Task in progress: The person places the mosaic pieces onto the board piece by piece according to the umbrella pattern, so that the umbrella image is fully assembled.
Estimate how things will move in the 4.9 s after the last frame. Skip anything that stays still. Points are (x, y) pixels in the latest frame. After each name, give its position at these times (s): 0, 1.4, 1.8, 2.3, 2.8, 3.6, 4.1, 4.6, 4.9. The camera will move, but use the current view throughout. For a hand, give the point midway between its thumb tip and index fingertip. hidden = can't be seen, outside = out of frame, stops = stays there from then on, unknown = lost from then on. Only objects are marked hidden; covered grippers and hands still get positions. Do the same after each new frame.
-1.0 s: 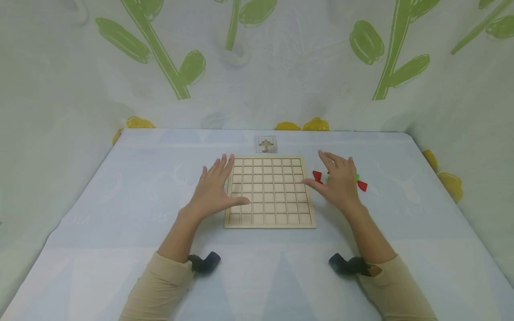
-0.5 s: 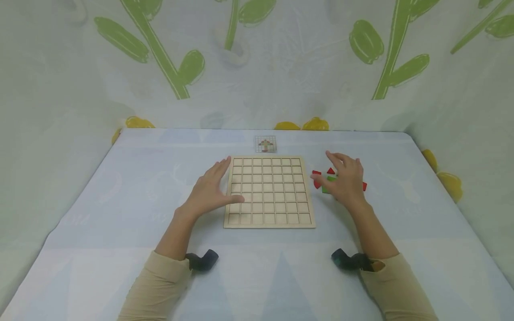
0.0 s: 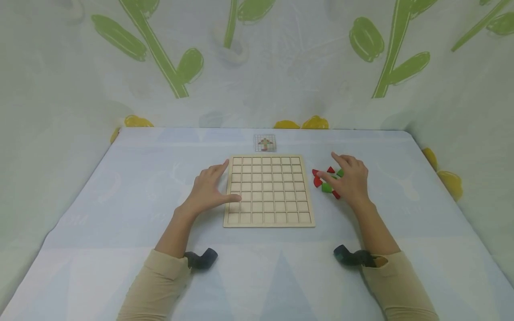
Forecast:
red triangle mosaic piece: (331, 169) (330, 170) (328, 171) (326, 169) (319, 165) (299, 163) (286, 164) (277, 166) (271, 167)
left hand: (232, 179) (229, 186) stops
right hand: (325, 164) (329, 169) (328, 169) (328, 168) (318, 164) (294, 165) (282, 166) (271, 167) (267, 166)

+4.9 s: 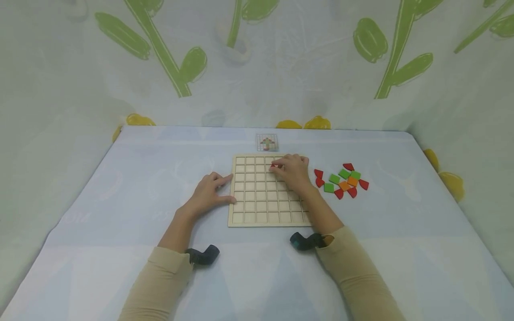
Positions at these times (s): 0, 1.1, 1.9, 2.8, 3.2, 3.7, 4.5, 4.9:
right hand: (269, 166) (267, 167) (278, 167) (269, 165) (265, 167) (266, 168) (275, 166) (285, 167)

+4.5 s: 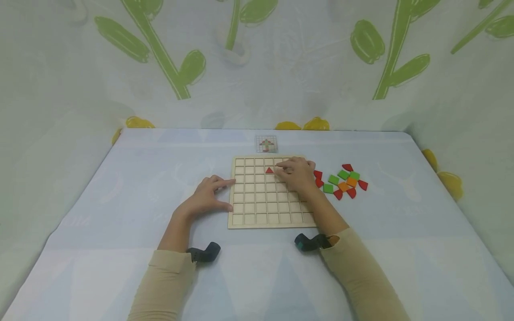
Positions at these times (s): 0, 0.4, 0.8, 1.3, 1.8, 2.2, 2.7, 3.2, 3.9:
red quarter-circle mosaic piece: (318, 175) (318, 175) (318, 175) (318, 175) (318, 175) (316, 173) (314, 173) (310, 170) (298, 171)
right hand: (274, 167) (285, 168) (295, 169) (310, 170) (318, 174) (316, 172) (317, 173) (313, 172) (299, 173)

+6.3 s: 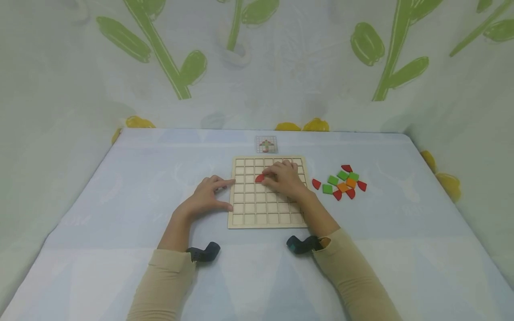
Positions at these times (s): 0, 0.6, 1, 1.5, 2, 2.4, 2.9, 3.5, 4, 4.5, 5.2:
red quarter-circle mosaic piece: (316, 184) (316, 184) (316, 184) (316, 184) (316, 184) (316, 184) (316, 184) (316, 183) (312, 183) (304, 185) (292, 185)
right hand: (260, 178) (268, 178) (274, 179) (286, 179) (298, 177) (308, 179) (316, 183) (317, 183) (315, 184) (305, 186) (293, 186)

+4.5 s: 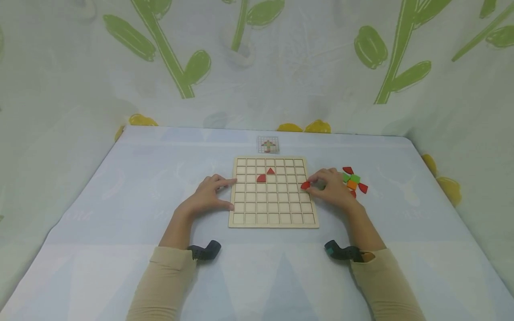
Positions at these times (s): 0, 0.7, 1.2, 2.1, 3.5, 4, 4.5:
red quarter-circle mosaic piece: (305, 185) (293, 185) (283, 187) (268, 186) (252, 187) stops
right hand: (307, 187) (294, 187) (284, 188) (269, 187) (251, 187) (251, 188) (255, 186)

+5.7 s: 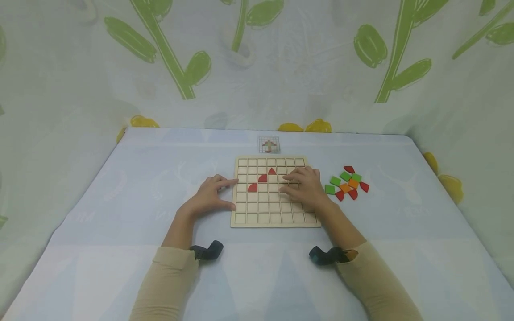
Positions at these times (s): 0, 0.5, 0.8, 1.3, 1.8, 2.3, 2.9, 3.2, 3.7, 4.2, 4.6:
right hand: (280, 185) (296, 184) (304, 185) (318, 188) (330, 192) (336, 196) (335, 199) (334, 200) (336, 201) (333, 200) (331, 197)

